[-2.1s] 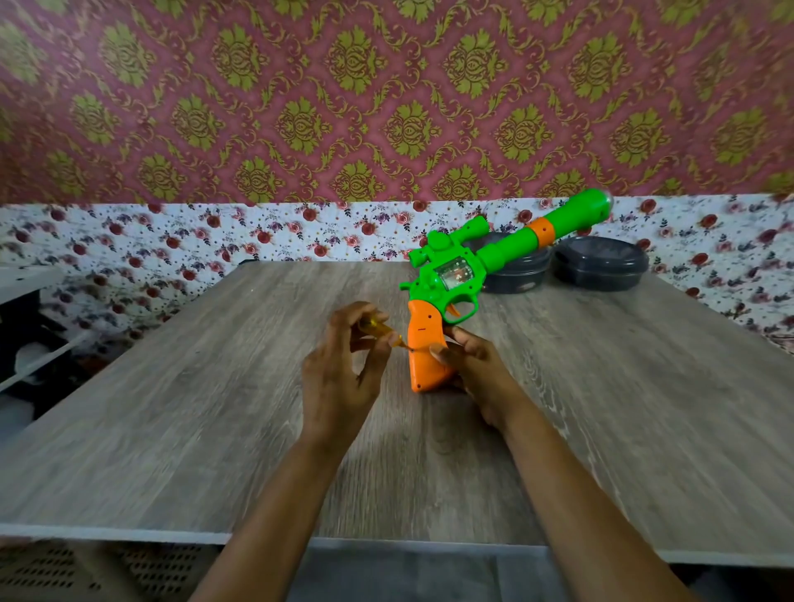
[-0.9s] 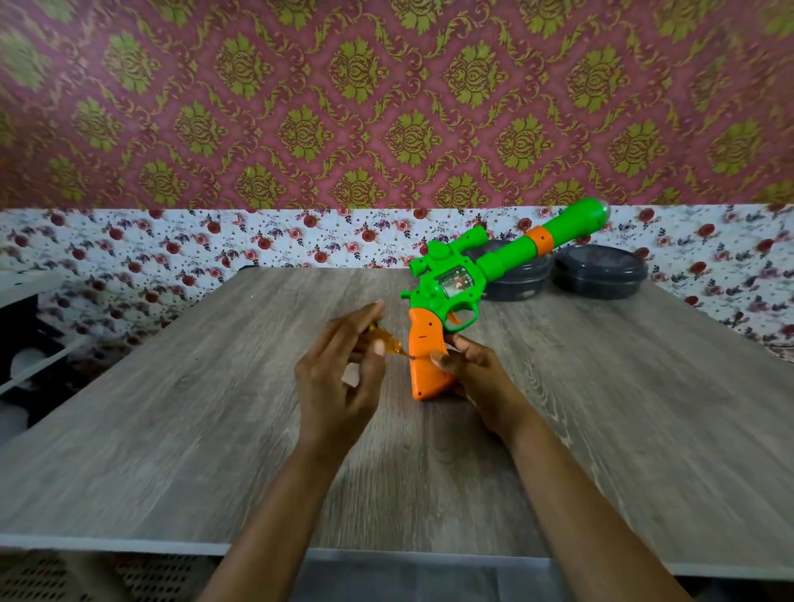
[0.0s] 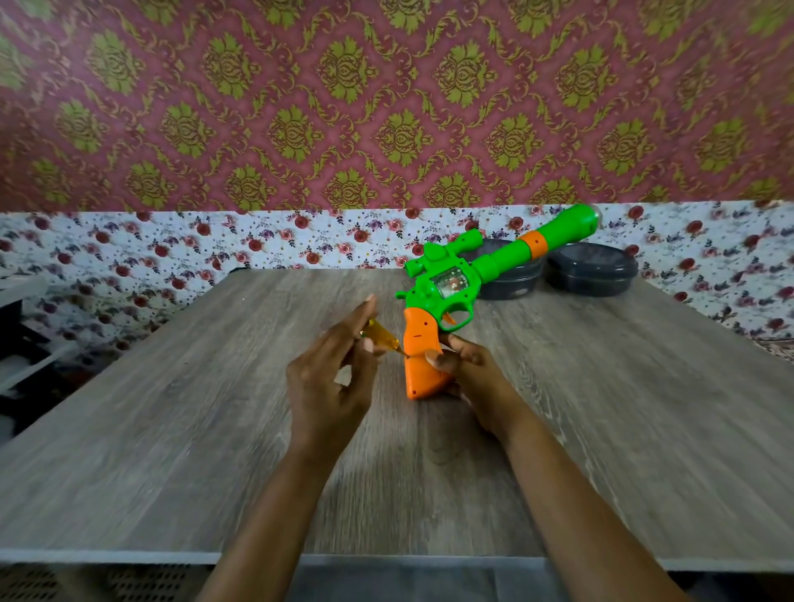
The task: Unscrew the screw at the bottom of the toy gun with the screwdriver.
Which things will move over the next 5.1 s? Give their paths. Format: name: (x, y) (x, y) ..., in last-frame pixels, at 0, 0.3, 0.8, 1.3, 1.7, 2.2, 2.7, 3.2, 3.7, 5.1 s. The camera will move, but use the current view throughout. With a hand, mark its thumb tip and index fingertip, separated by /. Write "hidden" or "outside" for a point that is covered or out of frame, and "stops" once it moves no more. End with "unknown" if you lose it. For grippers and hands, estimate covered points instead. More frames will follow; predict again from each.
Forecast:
green and orange toy gun: (455, 282) (453, 282) (456, 282) (454, 283) (455, 283) (451, 282) (456, 283) (449, 279) (377, 254) (325, 276)
yellow screwdriver: (385, 338) (376, 350) (383, 339) (376, 339) (381, 335) (373, 352) (382, 342) (315, 332) (371, 381) (369, 384)
left hand: (370, 334)/(366, 292) (388, 339)/(357, 336) (373, 335)/(375, 303) (379, 332)/(368, 305) (371, 334)/(366, 292) (386, 342)/(361, 334) (380, 345)/(389, 324) (301, 313)/(300, 322) (396, 371)/(406, 362) (393, 370)/(409, 356)
right hand: (425, 355)/(419, 331) (426, 356)/(415, 333) (426, 356)/(419, 333) (419, 358)/(416, 334) (423, 355)/(419, 333) (424, 355)/(416, 334) (423, 357)/(415, 335) (419, 353)/(418, 327) (405, 361)/(404, 328) (406, 355)/(396, 315)

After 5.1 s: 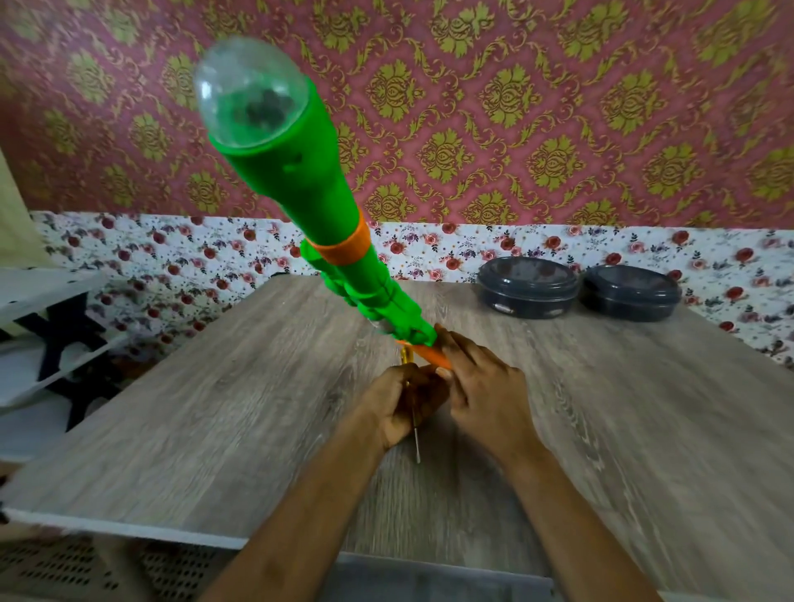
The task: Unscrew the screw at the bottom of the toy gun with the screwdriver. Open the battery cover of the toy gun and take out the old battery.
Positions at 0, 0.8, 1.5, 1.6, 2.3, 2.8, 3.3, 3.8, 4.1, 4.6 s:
green and orange toy gun: (372, 288) (458, 271) (483, 287) (486, 287) (491, 292) (490, 292) (484, 290) (504, 298) (504, 295) (512, 299)
yellow screwdriver: (411, 395) (406, 350) (397, 330) (398, 331) (367, 301) (341, 333) (343, 341) stops
orange battery cover: (455, 373) (455, 373) (455, 373) (455, 373) (455, 373) (455, 373) (455, 373) (453, 379) (443, 376) (418, 346)
left hand: (430, 382)/(448, 370) (400, 372)/(389, 368) (386, 339)/(379, 335) (387, 338)/(382, 335) (350, 307)/(364, 303) (340, 342)/(334, 339) (432, 353)/(429, 344) (453, 370)/(454, 346) (443, 369)/(451, 350) (413, 349)/(417, 344)
right hand: (445, 369)/(437, 329) (456, 376)/(464, 334) (460, 360)/(469, 338) (461, 360)/(470, 338) (463, 363)/(465, 343) (463, 361)/(464, 340) (457, 361)/(456, 336) (459, 350)/(459, 337) (464, 352)/(465, 333) (472, 353)/(472, 338)

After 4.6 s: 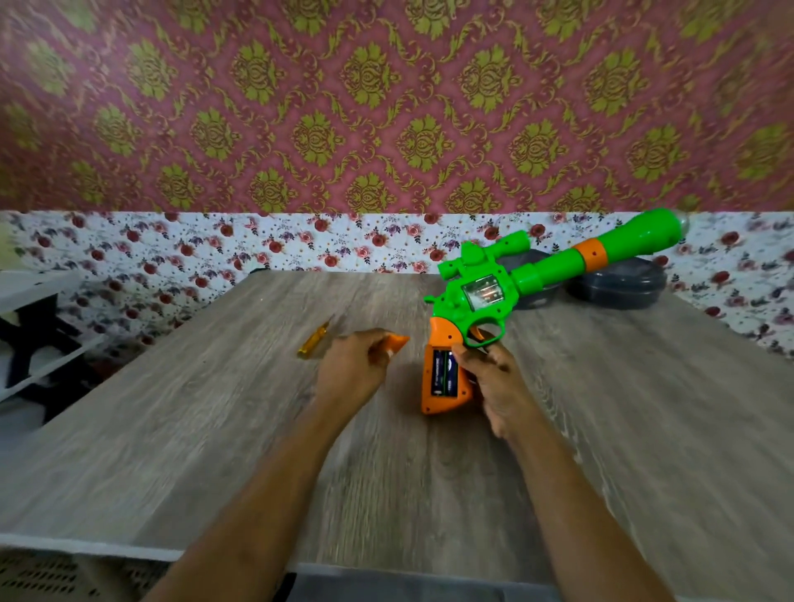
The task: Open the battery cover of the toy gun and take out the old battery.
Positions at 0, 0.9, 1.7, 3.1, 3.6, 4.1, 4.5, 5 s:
yellow screwdriver: (315, 338) hidden (320, 304) (425, 361) (421, 355) (387, 344) (380, 363) (363, 344)
orange battery cover: (393, 341) (394, 325) stops
left hand: (388, 345)/(393, 340) (330, 322)/(325, 308) (303, 301)/(301, 297) (430, 364)/(428, 341) (416, 358)/(422, 337) (361, 329)/(362, 327) (354, 353)/(366, 351) (323, 319)/(330, 325)

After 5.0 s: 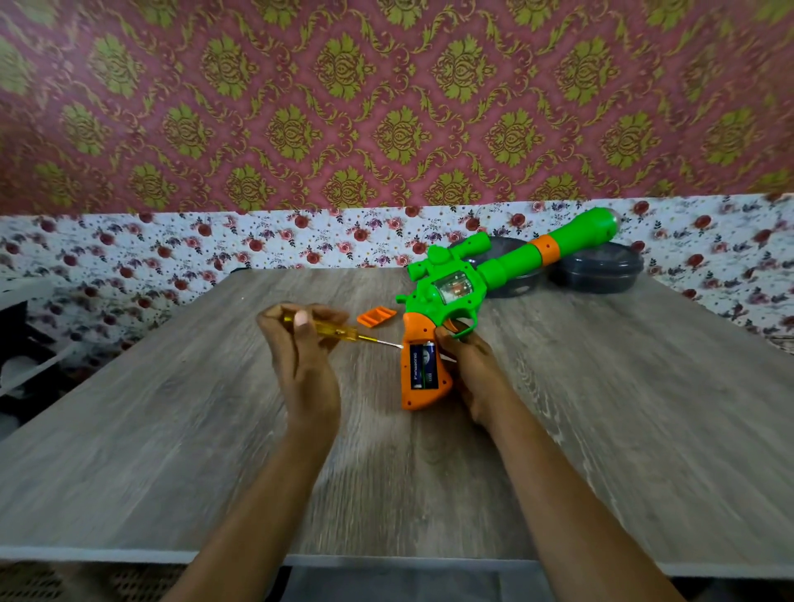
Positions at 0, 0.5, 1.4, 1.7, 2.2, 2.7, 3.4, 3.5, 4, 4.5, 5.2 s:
green and orange toy gun: (458, 285) (460, 286) (459, 286) (458, 286) (458, 286) (459, 288) (459, 287) (460, 287) (462, 286) (475, 290) (456, 286)
yellow screwdriver: (340, 331) (328, 320) (313, 306) (306, 315) (305, 314) (366, 325) (376, 350) (377, 350) (383, 351) (382, 357) (381, 365)
dark blue AA battery: (431, 366) (431, 352) hidden hidden (325, 337) (321, 339) stops
left hand: (300, 309)/(307, 314) (440, 353)/(435, 326) (324, 312)/(313, 307) (314, 320)/(304, 314) (313, 314)/(309, 316) (350, 303)/(347, 278) (366, 335)/(368, 306) (365, 334)/(369, 306) (374, 344)/(380, 317) (437, 425)/(450, 417) (406, 366)/(393, 351)

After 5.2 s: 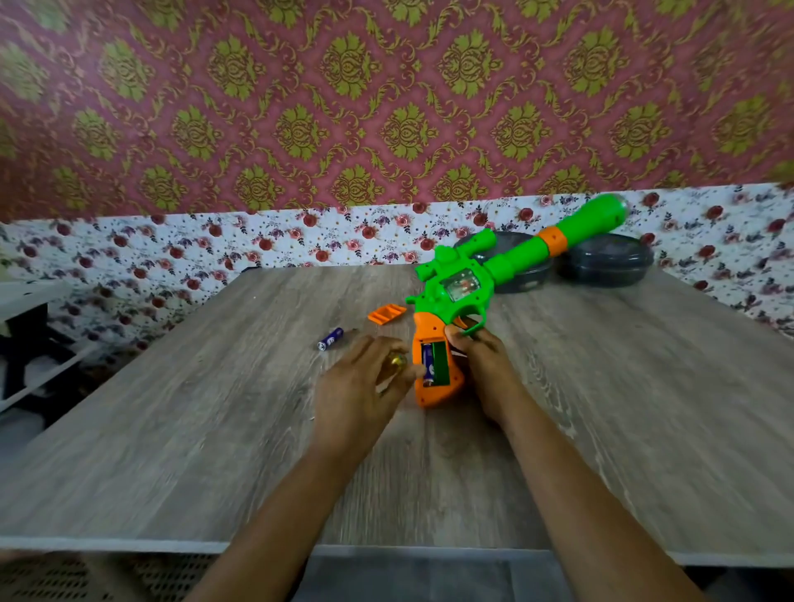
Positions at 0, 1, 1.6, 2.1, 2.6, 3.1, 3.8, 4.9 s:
green and orange toy gun: (466, 283) (457, 277) (465, 279) (460, 267) (478, 275) (473, 273) (346, 286) (484, 261)
yellow screwdriver: (396, 362) (368, 395) (409, 393) (411, 372) (340, 329) (341, 316) (383, 399) (335, 315)
dark blue AA battery: (428, 364) (421, 364) (426, 362) (420, 354) (356, 330) (351, 338) (345, 345) (345, 345)
dark blue AA battery: hidden hidden hidden hidden (430, 357) (430, 357) hidden (364, 329)
left hand: (420, 363)/(407, 348) (412, 387)/(425, 356) (418, 386)/(428, 367) (427, 373)/(416, 351) (349, 340)/(336, 344) (340, 329)/(341, 329) (412, 373)/(424, 346) (358, 323)/(369, 325)
right hand: (442, 330)/(435, 323) (434, 328)/(429, 321) (441, 326)/(438, 315) (431, 320)/(427, 305) (452, 323)/(452, 307) (449, 322)/(449, 306) (397, 333)/(385, 286) (458, 318)/(459, 296)

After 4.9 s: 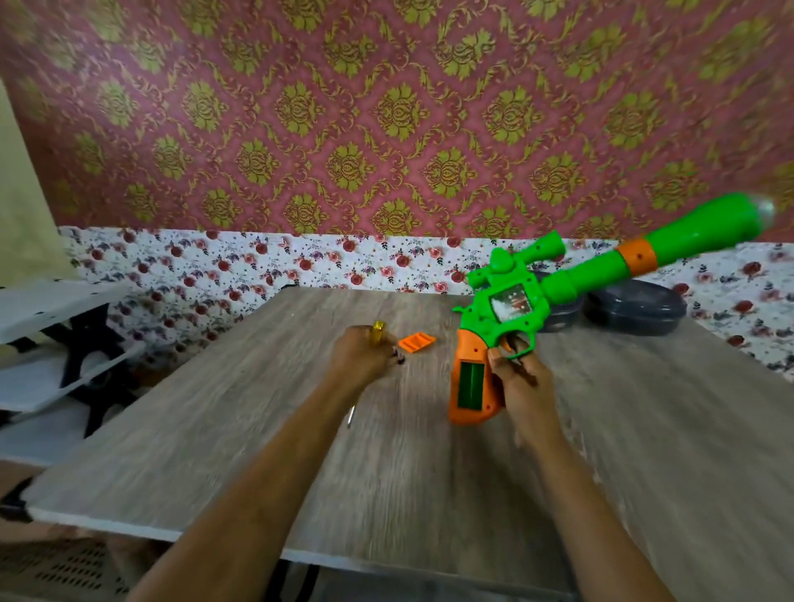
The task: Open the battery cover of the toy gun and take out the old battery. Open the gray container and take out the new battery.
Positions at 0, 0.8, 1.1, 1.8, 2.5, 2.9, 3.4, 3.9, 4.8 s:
green and orange toy gun: (516, 302) (485, 333) (473, 347) (469, 355) (435, 400) (417, 405) (404, 404) stops
yellow screwdriver: (373, 341) (385, 351) (306, 307) (308, 343) (310, 372) stops
dark blue AA battery: (398, 356) (390, 371) stops
gray lidded container: (635, 307) (635, 307) (635, 307) (635, 307) (635, 307) (635, 307) (635, 307) (635, 307) (685, 359)
left hand: (393, 350)/(403, 354) (391, 346)/(392, 342) (330, 299)/(314, 330) (315, 374)/(323, 354) (417, 421)/(405, 392) (395, 429)/(383, 396) (581, 381)/(570, 365) (634, 346)/(627, 300) (680, 390)/(700, 347)
right hand: (488, 355)/(490, 334) (469, 376)/(464, 375) (457, 384)/(455, 387) (458, 388)/(451, 395) (427, 448)/(417, 458) (401, 443)/(431, 460) (666, 394)/(674, 380) (714, 378)/(748, 358) (778, 385)/outside

